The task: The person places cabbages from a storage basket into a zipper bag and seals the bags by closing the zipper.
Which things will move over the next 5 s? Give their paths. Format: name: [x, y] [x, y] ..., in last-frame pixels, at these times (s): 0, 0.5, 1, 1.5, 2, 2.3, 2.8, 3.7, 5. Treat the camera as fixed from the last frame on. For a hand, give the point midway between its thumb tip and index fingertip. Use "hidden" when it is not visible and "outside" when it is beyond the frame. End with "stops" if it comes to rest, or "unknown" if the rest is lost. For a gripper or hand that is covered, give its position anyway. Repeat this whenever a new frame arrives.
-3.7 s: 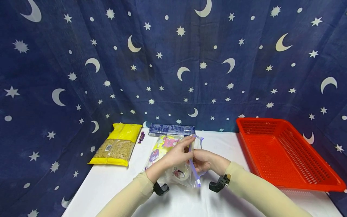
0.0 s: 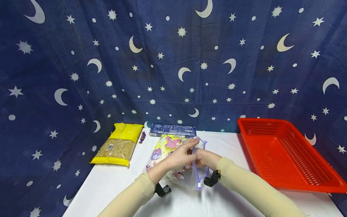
left hand: [199, 149] [199, 149] [199, 150] [198, 150] [200, 152] [203, 155] [207, 164] [200, 196] [190, 184]

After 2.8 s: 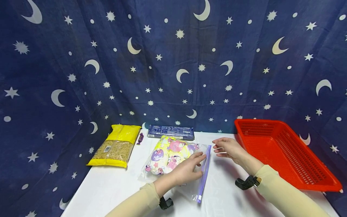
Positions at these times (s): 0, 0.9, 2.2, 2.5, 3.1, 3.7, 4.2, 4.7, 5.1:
clear printed zipper bag with purple seal: [176, 165] [177, 165] [176, 160] [176, 153] [179, 144] [188, 150] [188, 142] [189, 141] [190, 140]
yellow-green napa cabbage: [183, 158] [183, 158] [184, 157] [181, 151] [180, 146] [188, 155] [189, 148] [189, 147] [191, 146]
left hand: [206, 165] [199, 197] [189, 185] [174, 169] [150, 139] [153, 132] [155, 126] [156, 124] [156, 123]
right hand: [216, 144] [216, 148] [209, 142] [209, 136] [215, 125] [222, 126] [225, 123] [226, 121] [228, 120]

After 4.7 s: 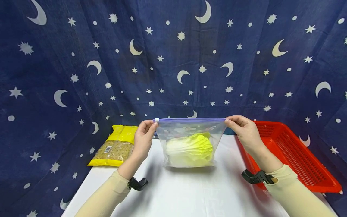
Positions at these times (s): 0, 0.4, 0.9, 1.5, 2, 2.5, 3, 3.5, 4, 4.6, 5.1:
right hand: [226, 121] [228, 121] [229, 123] [230, 123] [229, 125] [228, 125] [227, 124] [232, 118] [216, 108] [179, 119] [168, 122]

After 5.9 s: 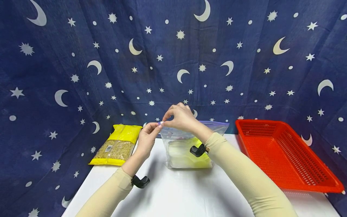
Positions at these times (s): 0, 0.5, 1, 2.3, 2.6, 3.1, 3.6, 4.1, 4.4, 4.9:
right hand: [164, 124] [165, 125] [166, 125] [168, 124] [169, 124] [171, 125] [174, 125] [176, 125] stops

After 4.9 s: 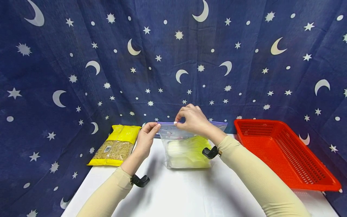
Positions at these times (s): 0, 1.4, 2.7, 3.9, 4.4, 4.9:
right hand: [178, 124] [185, 124] [194, 124] [202, 125] [205, 125] [207, 125]

